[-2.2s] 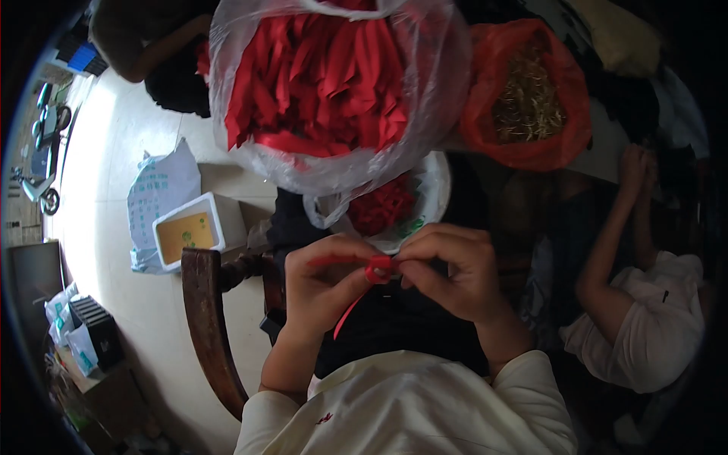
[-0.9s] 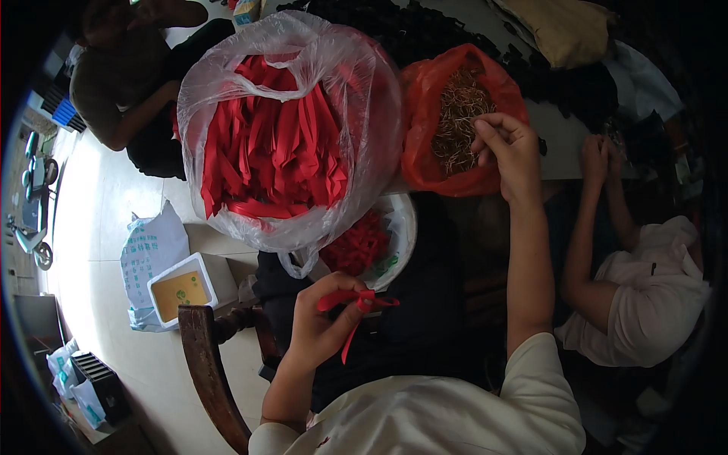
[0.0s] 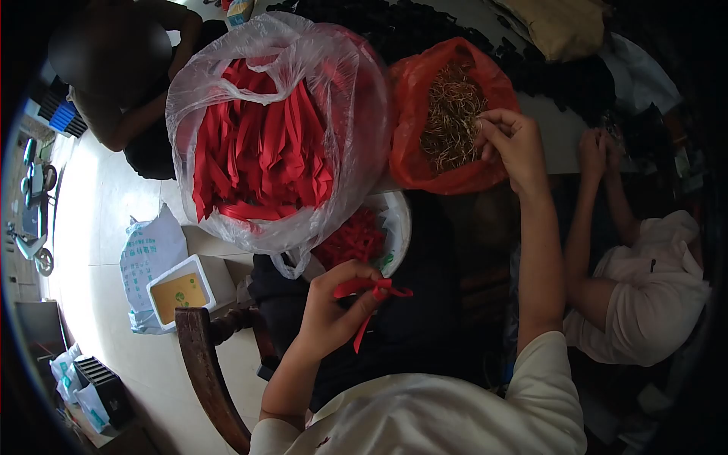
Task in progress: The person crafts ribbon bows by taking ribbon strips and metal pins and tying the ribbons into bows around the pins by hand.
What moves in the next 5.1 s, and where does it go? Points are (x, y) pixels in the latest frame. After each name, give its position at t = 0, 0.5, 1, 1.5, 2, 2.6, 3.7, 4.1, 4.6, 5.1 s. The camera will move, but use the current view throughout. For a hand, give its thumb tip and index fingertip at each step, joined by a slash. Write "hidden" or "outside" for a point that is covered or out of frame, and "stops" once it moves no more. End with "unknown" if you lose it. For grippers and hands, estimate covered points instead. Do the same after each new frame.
red ribbon strip: (379, 289) (452, 162) (435, 146) (356, 205) (380, 266) (369, 272) (373, 278) (382, 300) (375, 272) (369, 277)
gold metal pin: (477, 119) (472, 131) (465, 103) (394, 218) (394, 246) (364, 258) (373, 268) (376, 272) hidden hidden
left hand: (382, 294)/(380, 285) (457, 173)/(455, 157) (443, 154)/(438, 144) (356, 201)/(362, 192) (381, 266)/(387, 256) (368, 275)/(361, 262) (367, 284)/(361, 275) (368, 308)/(375, 286) (365, 283)/(361, 279) (367, 294)/(367, 278)
right hand: (479, 122)/(475, 124) (479, 132)/(473, 131) (467, 105)/(464, 107) (404, 221)/(403, 215) (402, 235)/(398, 233) (390, 277)/(384, 260) (390, 272)/(398, 264) (387, 262)/(369, 248) (373, 280)/(384, 266) (377, 278)/(387, 266)

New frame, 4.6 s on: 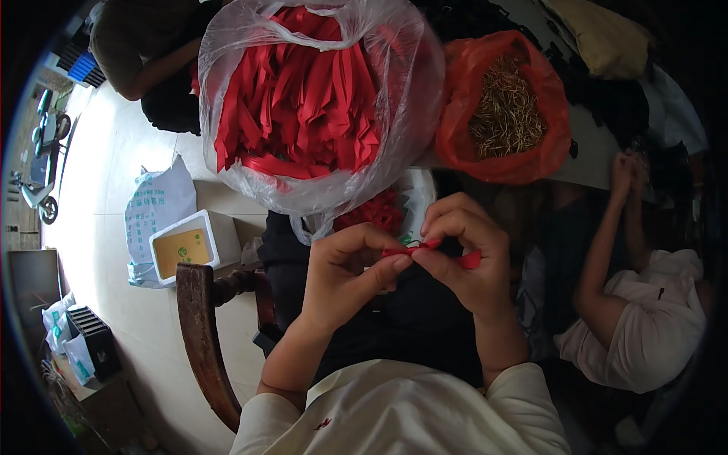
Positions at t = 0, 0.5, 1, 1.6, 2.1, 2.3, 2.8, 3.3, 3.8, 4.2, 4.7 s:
red ribbon strip: (419, 248) (410, 253) (399, 247) (398, 291) (386, 262) (386, 262) (405, 263) (395, 300) hidden hidden hidden
left hand: (406, 259)/(401, 254) (404, 271)/(405, 253) (405, 264)/(400, 253) (380, 290)/(363, 293) (391, 271)/(384, 258) (391, 270)/(388, 260) (399, 272)/(396, 265) (389, 290)/(368, 310) (378, 266)/(386, 244) (455, 318)/(488, 299) (477, 345)/(483, 334)
right hand: (415, 256)/(428, 243) (420, 254)/(432, 244) (414, 240)/(419, 246) (419, 281)/(422, 281) (401, 265)/(397, 264) (409, 272)/(398, 273) (420, 263)/(424, 251) (410, 291)/(413, 293) (414, 215)/(418, 206) (416, 221)/(421, 212) (406, 231)/(408, 225)

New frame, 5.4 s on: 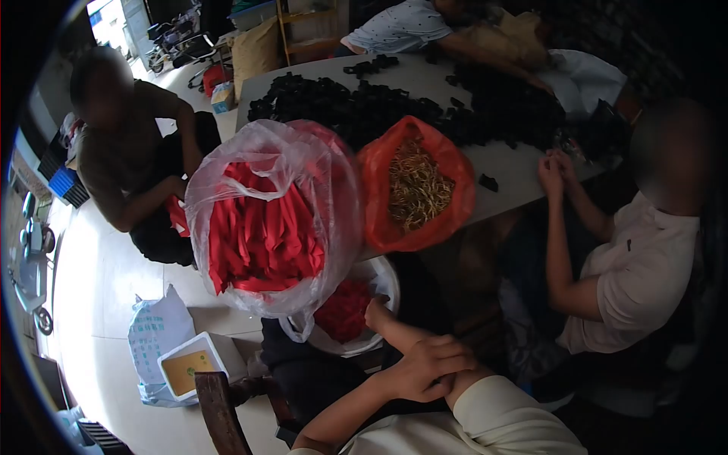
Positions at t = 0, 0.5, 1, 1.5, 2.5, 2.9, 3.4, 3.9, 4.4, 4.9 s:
red ribbon strip: hidden hidden (285, 223) (305, 292) (317, 347) (335, 348) (349, 320) (329, 329) (332, 337) (339, 350)
left hand: (453, 376)/(465, 362) (444, 377)/(439, 371) (394, 381)/(385, 385) (314, 319)/(323, 327) (298, 315)/(307, 310) (332, 337)/(339, 327) (338, 343)/(351, 332) (325, 342)/(322, 319) (340, 352)/(330, 329) (341, 358)/(339, 353)
right hand: (375, 318)/(376, 314) (372, 329)/(373, 326) (295, 246)/(298, 243) (340, 343)/(338, 340) (361, 415)/(356, 410) (331, 329)/(338, 322) (355, 288)/(365, 279) (332, 345)/(327, 327) (347, 344)/(339, 338) (345, 353)/(337, 347)

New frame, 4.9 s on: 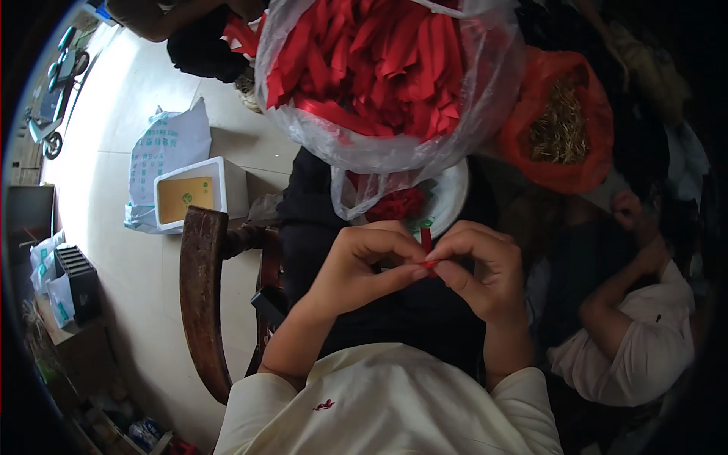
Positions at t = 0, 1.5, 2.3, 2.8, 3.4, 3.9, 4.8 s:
red ribbon strip: (428, 259) (427, 272) (501, 226) (440, 203) (441, 234) (422, 234) (421, 240)
gold metal pin: hidden hidden (515, 201) (461, 234) (462, 219) hidden hidden
left hand: (423, 271)/(423, 262) (426, 269)/(427, 262) (511, 238)/(507, 221) (444, 202)/(443, 193) (449, 247)/(450, 233) (415, 234)/(410, 214) (422, 257)/(420, 236)
right hand: (435, 268)/(433, 257) (549, 142)/(552, 137) (528, 195)/(523, 192) (473, 245)/(478, 237) (471, 214)/(459, 202) (454, 237)/(439, 223) (438, 251)/(452, 246)

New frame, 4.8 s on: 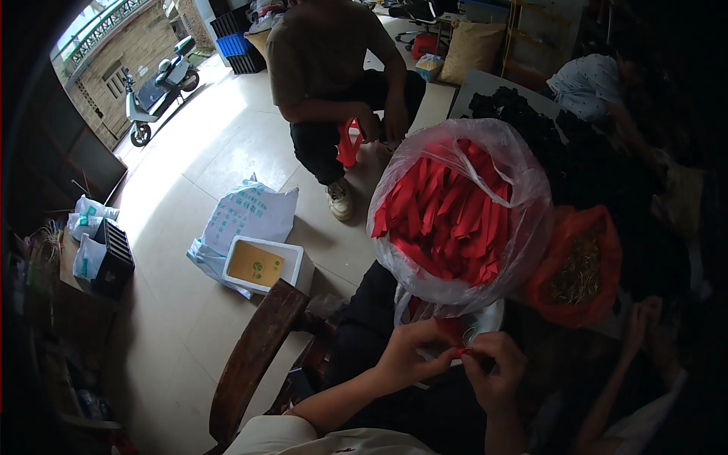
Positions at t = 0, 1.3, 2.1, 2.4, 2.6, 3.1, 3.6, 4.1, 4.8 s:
red ribbon strip: (456, 345) (456, 344) (454, 340) (458, 414) (457, 345) (458, 373) (467, 347) (466, 347) (468, 383)
gold metal pin: hidden hidden (461, 340) (461, 348) (461, 353) (462, 365) hidden hidden (476, 364)
left hand: (454, 356)/(456, 343) (449, 349)/(458, 345) (443, 341)/(451, 335) (449, 406)/(455, 406) (448, 343)/(455, 340) (448, 373)/(456, 372) (459, 356)/(465, 352) (453, 345)/(457, 345) (458, 365)/(463, 371)
right hand: (465, 352)/(474, 350) (463, 334)/(470, 331) (461, 345)/(462, 344) (486, 326)/(476, 335) (473, 346)/(470, 342) (464, 334)/(475, 334) (472, 352)/(480, 342) (457, 355)/(476, 344) (475, 328)/(482, 330)

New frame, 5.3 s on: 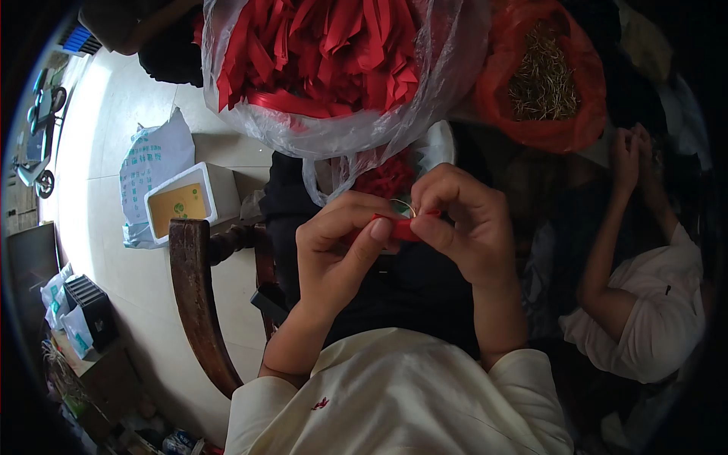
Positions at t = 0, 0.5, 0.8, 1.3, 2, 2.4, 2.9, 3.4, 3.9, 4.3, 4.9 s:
red ribbon strip: (403, 229) (405, 224) (405, 234) (394, 275) (383, 230) (408, 261) (416, 259) (400, 242) (406, 238) (406, 243) (408, 248)
gold metal pin: (404, 206) (408, 213) (412, 217) (400, 261) hidden hidden (418, 252) hidden hidden hidden hidden
left hand: (384, 220)/(395, 223) (395, 246)/(398, 223) (395, 247)/(395, 229) (382, 271)/(360, 278) (394, 241)/(394, 221) (401, 254)/(399, 263) (397, 262)/(390, 272) (401, 256)/(406, 238) (400, 245)/(402, 231) (409, 254)/(408, 237) (407, 255)/(405, 260)
right hand: (413, 227)/(422, 216) (421, 213)/(428, 212) (427, 219)/(419, 226) (422, 267)/(439, 262) (405, 258)/(411, 246) (414, 255)/(422, 248) (434, 243)/(439, 248) (416, 249)/(414, 238) (392, 288)/(365, 251) (420, 234)/(426, 222) (418, 247)/(425, 241)

